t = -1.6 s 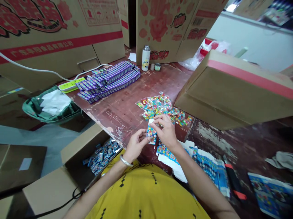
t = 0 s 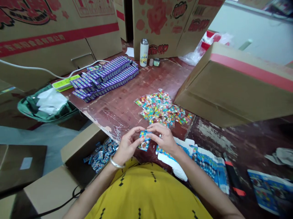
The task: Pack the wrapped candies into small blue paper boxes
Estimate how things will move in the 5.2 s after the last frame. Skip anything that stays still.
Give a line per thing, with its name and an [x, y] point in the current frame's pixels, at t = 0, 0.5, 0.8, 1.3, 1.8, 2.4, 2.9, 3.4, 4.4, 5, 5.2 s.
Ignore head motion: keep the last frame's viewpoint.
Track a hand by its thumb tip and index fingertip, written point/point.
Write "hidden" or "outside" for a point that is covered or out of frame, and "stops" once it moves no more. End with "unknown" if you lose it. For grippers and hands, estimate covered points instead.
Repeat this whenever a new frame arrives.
small blue paper box: hidden [163, 145] [162, 144] [159, 144] [154, 137] [155, 139] [152, 141] [150, 142] [157, 135] [153, 135] [151, 134]
left hand: [144, 138]/[144, 130] [129, 143]/[131, 135] [160, 142]/[158, 142] [159, 143]/[164, 137] [156, 136]/[156, 134] [155, 139]/[154, 132] [152, 139]/[149, 128] [150, 138]/[150, 132] [154, 142]/[156, 135] [154, 137]/[150, 125] [153, 137]/[151, 127]
right hand: [150, 134]/[148, 132] [163, 141]/[167, 134] [167, 133]/[170, 134] [162, 145]/[160, 135] [159, 136]/[160, 135] [158, 132]/[158, 133] [154, 131]/[157, 131] [151, 148]/[151, 135] [166, 130]/[163, 132] [161, 134]/[159, 129] [156, 135]/[158, 127]

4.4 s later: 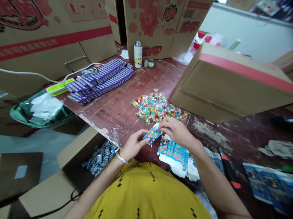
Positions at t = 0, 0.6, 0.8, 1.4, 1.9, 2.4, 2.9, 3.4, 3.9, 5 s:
small blue paper box: [153, 134] [148, 134] [147, 134] [147, 139] [146, 139] [111, 141] hidden hidden hidden hidden
small blue paper box: hidden hidden hidden hidden hidden [164, 146] [163, 148] [152, 140] [149, 143] [148, 141]
left hand: [150, 141]/[152, 134] [149, 136]/[146, 125] [149, 136]/[146, 126] [149, 138]/[142, 128] [147, 140]/[147, 127] [115, 144]/[117, 138] [156, 147]/[155, 142] [151, 142]/[157, 135] [154, 145]/[156, 144] [149, 137]/[144, 129]
right hand: [161, 129]/[158, 131] [156, 132]/[154, 128] [151, 134]/[153, 126] [149, 132]/[153, 129] [148, 129]/[152, 131] [165, 126]/[165, 127] [164, 136]/[168, 136] [159, 136]/[156, 126] [158, 139]/[160, 136] [152, 131]/[156, 128]

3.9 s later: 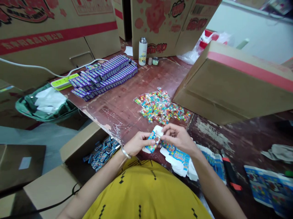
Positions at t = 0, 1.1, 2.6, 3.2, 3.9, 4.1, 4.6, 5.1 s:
small blue paper box: [152, 141] [152, 139] [141, 127] [149, 132] [149, 133] [149, 136] [148, 137] hidden
left hand: [157, 143]/[159, 142] [152, 135]/[147, 127] [139, 132]/[138, 126] [150, 137]/[149, 131] [149, 134]/[143, 125] [150, 136]/[143, 125] [150, 137]/[149, 126] [115, 143]/[118, 135]
right hand: [162, 138]/[163, 134] [156, 129]/[159, 126] [162, 110]/[159, 110] [149, 123]/[150, 126] [152, 126]/[153, 122] [149, 127]/[151, 127] [150, 128]/[150, 131] [172, 135]/[177, 134]

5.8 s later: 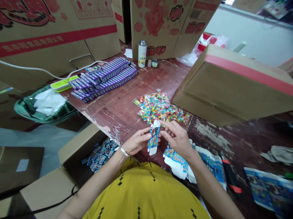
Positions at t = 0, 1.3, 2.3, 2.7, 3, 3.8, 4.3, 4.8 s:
small blue paper box: [154, 137] [150, 137] [138, 138] [134, 131] [140, 129] [147, 132] [145, 135] [144, 137]
wrapped candy packet: hidden hidden hidden [141, 113] [148, 116] hidden hidden hidden
left hand: [153, 136]/[159, 130] [149, 135]/[149, 129] [138, 133]/[135, 131] [131, 133]/[130, 127] [139, 134]/[139, 130] [148, 136]/[145, 124] [146, 137]/[141, 125] [146, 138]/[145, 126]
right hand: [162, 132]/[159, 122] [153, 130]/[154, 131] [148, 119]/[148, 119] [144, 111]/[144, 112] [151, 112]/[152, 113] [150, 126]/[149, 126] [147, 127]/[150, 125] [148, 127]/[148, 132]

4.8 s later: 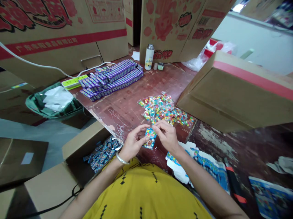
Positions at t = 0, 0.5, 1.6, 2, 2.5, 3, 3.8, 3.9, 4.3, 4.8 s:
small blue paper box: hidden [175, 152] [159, 146] [157, 136] [157, 134] [155, 139] [152, 141] [151, 144] [147, 140] [151, 132]
wrapped candy packet: hidden hidden hidden hidden hidden hidden hidden hidden [166, 118] [161, 122]
left hand: [152, 138]/[151, 127] [122, 144]/[125, 135] [161, 147]/[165, 141] [159, 138]/[160, 134] [156, 135]/[153, 123] [155, 137]/[151, 129] [152, 138]/[153, 130] [152, 139]/[153, 133] [145, 134]/[139, 132] [151, 139]/[151, 132]
right hand: [154, 128]/[154, 133] [180, 146]/[182, 141] [163, 144]/[164, 138] [164, 138]/[165, 131] [161, 133]/[162, 125] [161, 130]/[163, 129] [154, 140]/[154, 134] [153, 143]/[153, 137] [168, 120]/[166, 116] [165, 119]/[164, 121]

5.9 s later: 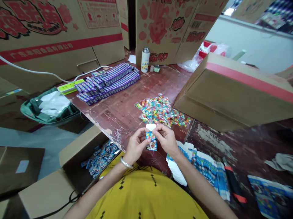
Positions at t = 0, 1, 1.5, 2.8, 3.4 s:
small blue paper box: hidden hidden [174, 152] [163, 151] [161, 151]
left hand: [152, 140]/[150, 132] [148, 140]/[147, 132] [118, 145]/[120, 136] [155, 154]/[161, 146] [159, 147]/[164, 146]
right hand: [154, 133]/[154, 133] [150, 134]/[150, 138] [177, 144]/[180, 141] [161, 143]/[165, 136] [165, 138]/[166, 133]

